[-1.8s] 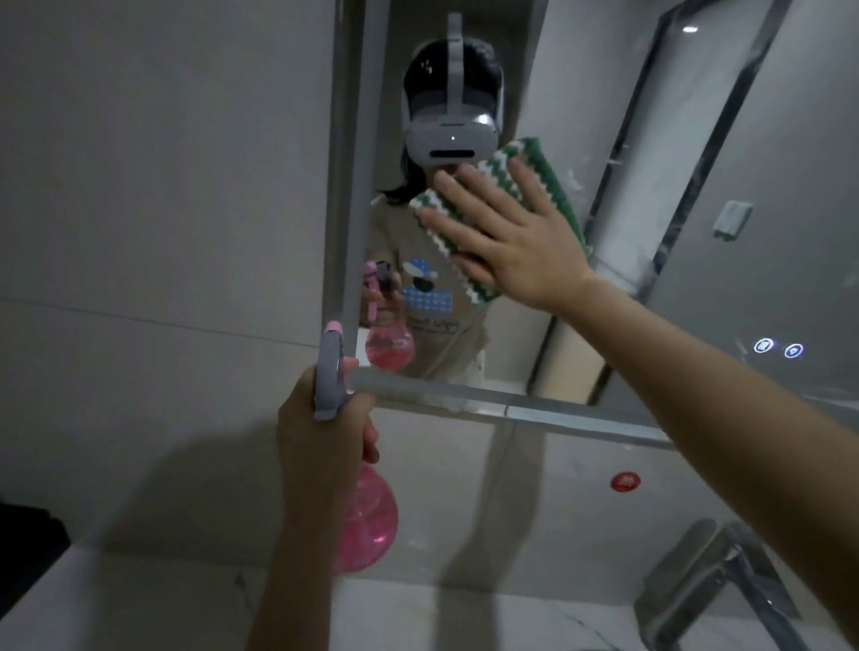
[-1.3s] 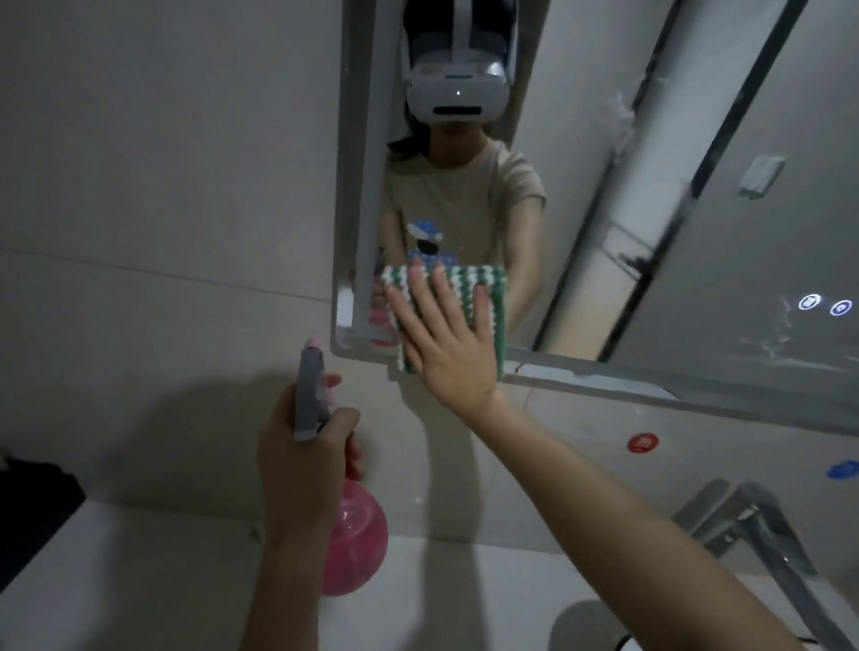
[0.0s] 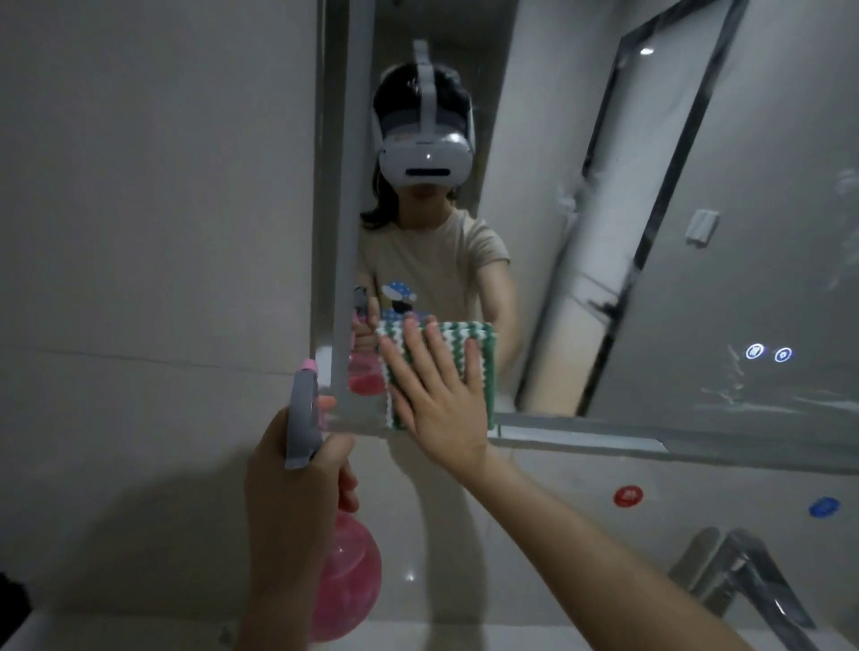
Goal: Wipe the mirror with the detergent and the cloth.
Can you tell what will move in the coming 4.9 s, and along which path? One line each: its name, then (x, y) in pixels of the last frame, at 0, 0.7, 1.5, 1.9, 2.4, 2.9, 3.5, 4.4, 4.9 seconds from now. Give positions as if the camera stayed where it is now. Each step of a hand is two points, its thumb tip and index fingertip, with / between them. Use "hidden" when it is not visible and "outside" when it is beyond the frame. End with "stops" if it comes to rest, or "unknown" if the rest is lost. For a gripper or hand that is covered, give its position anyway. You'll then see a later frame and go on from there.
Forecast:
pink spray bottle: (330, 517) (349, 306) (225, 280) (427, 310) (356, 349) (277, 309) (485, 352) (363, 339) (446, 363)
green and white zigzag cloth: (439, 376) (600, 144) (440, 170) (657, 238) (598, 231) (451, 196) (673, 254) (517, 179) (645, 233)
left hand: (354, 427)/(345, 405) (427, 237)/(409, 224) (289, 222)/(283, 235) (502, 265)/(502, 257) (423, 290)/(421, 276) (347, 250)/(356, 240) (546, 305)/(553, 305) (430, 295)/(398, 317) (483, 308)/(491, 339)
right hand: (393, 376)/(388, 330) (544, 141)/(550, 67) (386, 173)/(375, 99) (609, 227)/(625, 165) (550, 198)/(594, 142) (404, 201)/(390, 141) (629, 230)/(657, 173) (467, 179)/(461, 119) (590, 217)/(610, 157)

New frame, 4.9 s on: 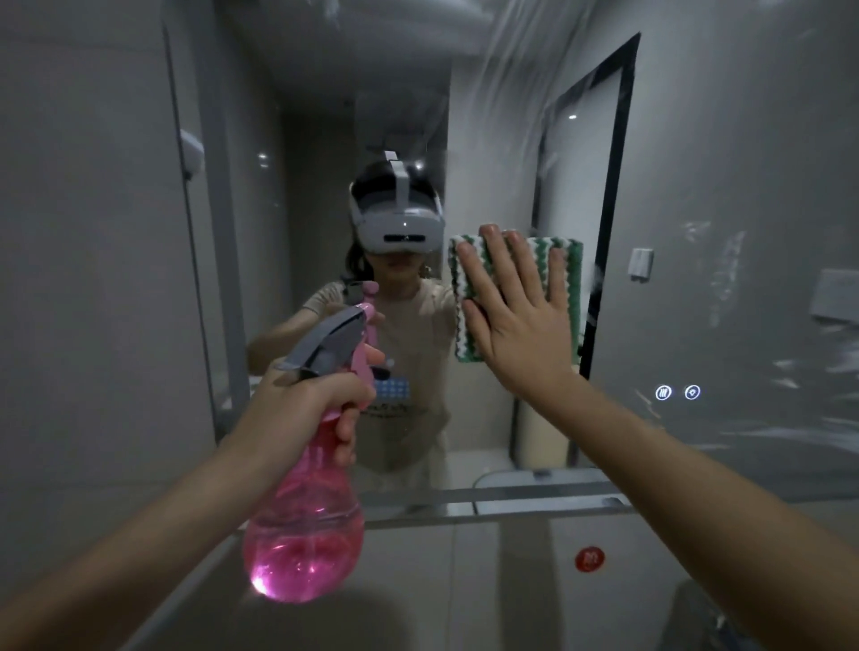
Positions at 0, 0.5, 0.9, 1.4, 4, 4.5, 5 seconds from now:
pink spray bottle: (319, 459) (124, 489) (268, 470) (310, 484) (365, 494) (257, 502) (168, 510)
green and white zigzag cloth: (517, 299) (292, 283) (386, 288) (491, 309) (508, 349) (268, 248) (320, 272)
left hand: (365, 393)/(356, 430) (193, 415)/(155, 467) (335, 411)/(295, 441) (362, 425)/(341, 450) (403, 428)/(377, 487) unknown
right hand: (467, 290)/(469, 237) (237, 284)/(226, 230) (346, 306)/(318, 260) (440, 311)/(430, 261) (469, 354)/(456, 306) (211, 260)/(196, 198) (278, 294)/(254, 234)

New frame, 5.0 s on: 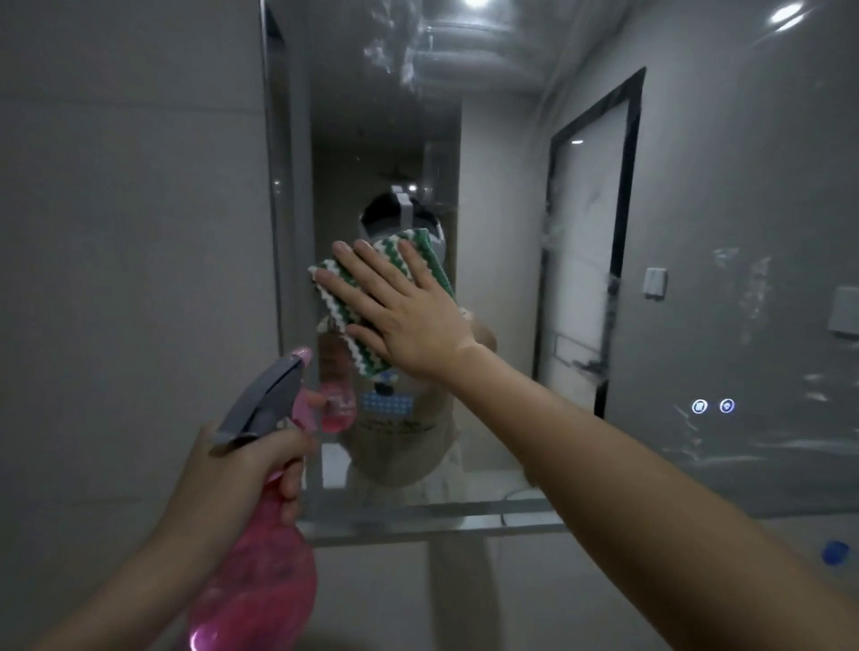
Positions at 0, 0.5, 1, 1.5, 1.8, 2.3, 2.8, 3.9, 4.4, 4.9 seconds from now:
pink spray bottle: (266, 517) (431, 487) (356, 496) (350, 236) (328, 90) (336, 12) (343, 83) (394, 119) (512, 122) (496, 141)
green and white zigzag cloth: (387, 299) (553, 331) (433, 355) (500, 234) (511, 159) (513, 155) (513, 165) (529, 193) stops
left hand: (324, 439)/(303, 442) (455, 424)/(445, 450) (401, 429)/(375, 465) (406, 173)/(427, 153) (401, 23)/(409, 24) outside (418, 6)/(417, 25) (471, 30)/(455, 58) (597, 35)/(595, 56) (567, 54)/(568, 78)
right hand: (350, 320)/(329, 266) (516, 340)/(504, 292) (400, 368)/(378, 321) (463, 240)/(447, 187) (468, 148)/(464, 92) (478, 125)/(468, 93) (474, 144)/(472, 99) (493, 167)/(489, 123) (486, 187)/(489, 127) (489, 179)/(499, 114)

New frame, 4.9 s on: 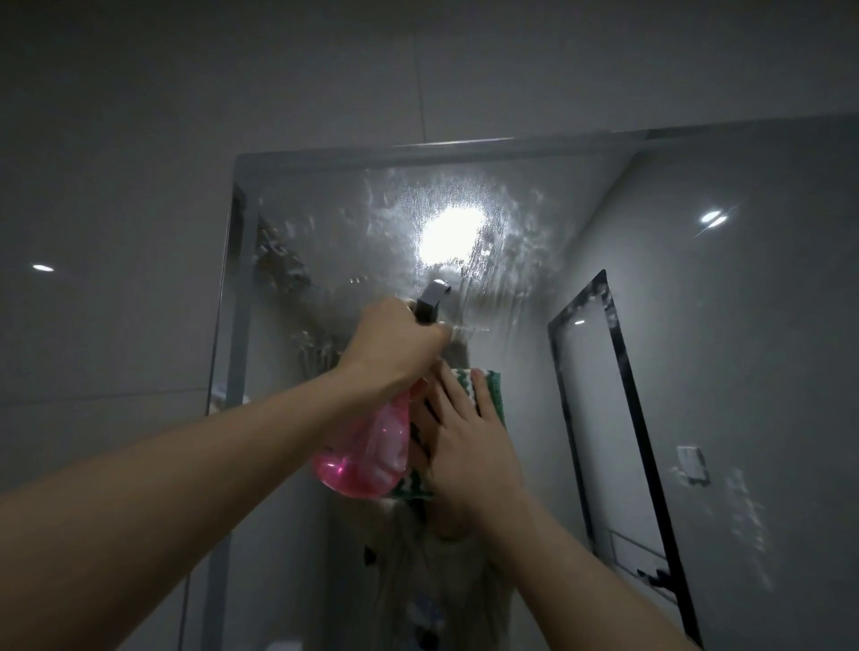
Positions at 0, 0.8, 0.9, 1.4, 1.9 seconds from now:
pink spray bottle: (383, 403) outside outside (103, 636) (293, 553)
green and white zigzag cloth: (448, 434) (406, 558) (356, 572) (279, 497) (546, 411)
left hand: (437, 327)/(434, 348) (221, 542)/(225, 555) (187, 577)/(191, 587) (162, 526)/(164, 532) (336, 455)/(349, 447)
right hand: (403, 423)/(406, 367) (363, 546)/(379, 480) (314, 560)/(328, 492) (240, 511)/(231, 453) (507, 399)/(520, 343)

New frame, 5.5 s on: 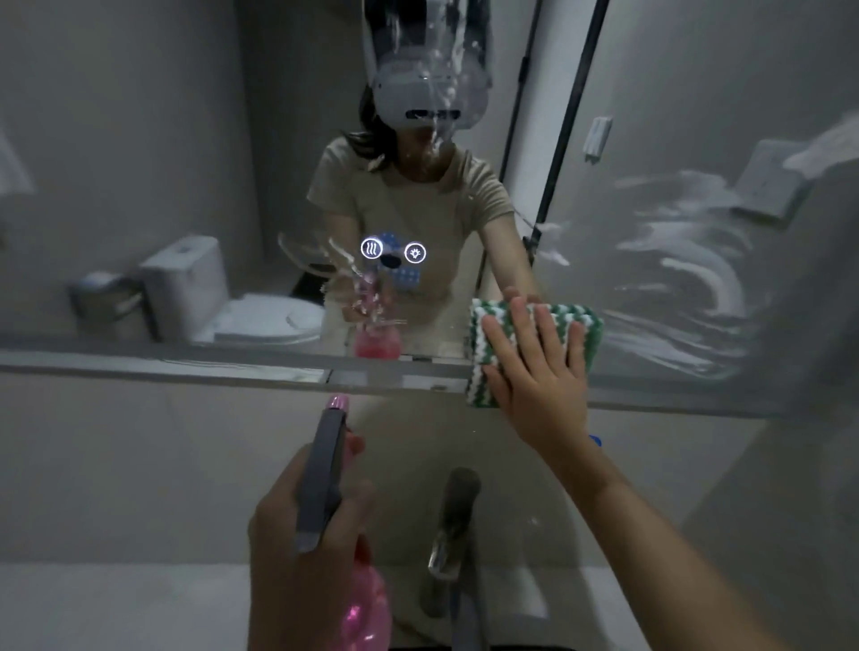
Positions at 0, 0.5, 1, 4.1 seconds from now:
pink spray bottle: hidden (197, 539) (175, 545) (561, 548)
green and white zigzag cloth: (533, 353) (354, 335) (334, 340) (766, 377)
right hand: (489, 352)/(495, 309) (331, 320)/(360, 280) (298, 341)/(269, 304) (730, 357)/(769, 326)

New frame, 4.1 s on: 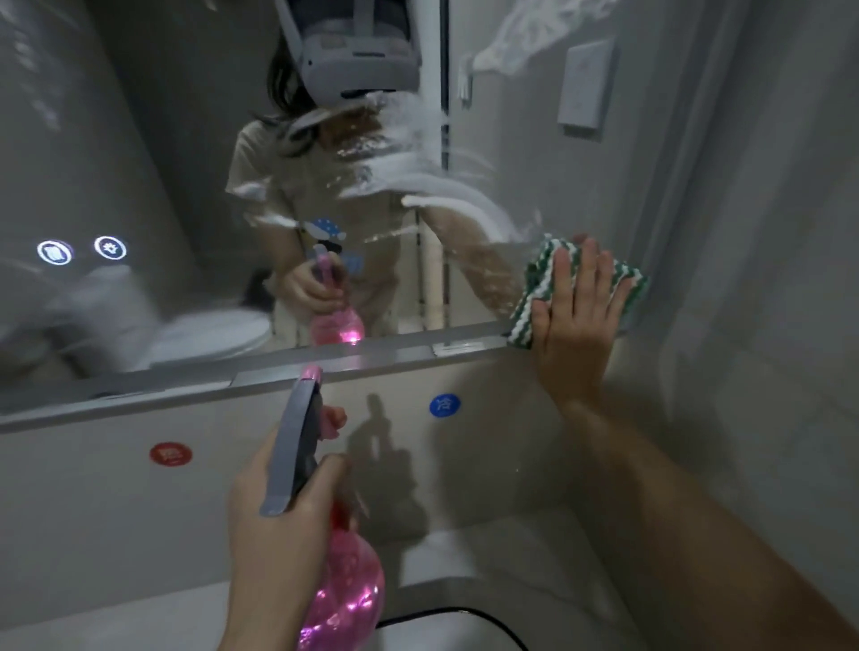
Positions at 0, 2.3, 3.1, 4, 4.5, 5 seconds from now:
pink spray bottle: (326, 528) (39, 555) outside outside outside outside
green and white zigzag cloth: (577, 298) (288, 281) outside (257, 306) (206, 321) (159, 335)
left hand: (344, 447)/(344, 433) (79, 453)/(33, 435) outside outside unknown
right hand: (543, 284)/(570, 244) (241, 273)/(242, 210) outside (220, 309)/(210, 246) unknown

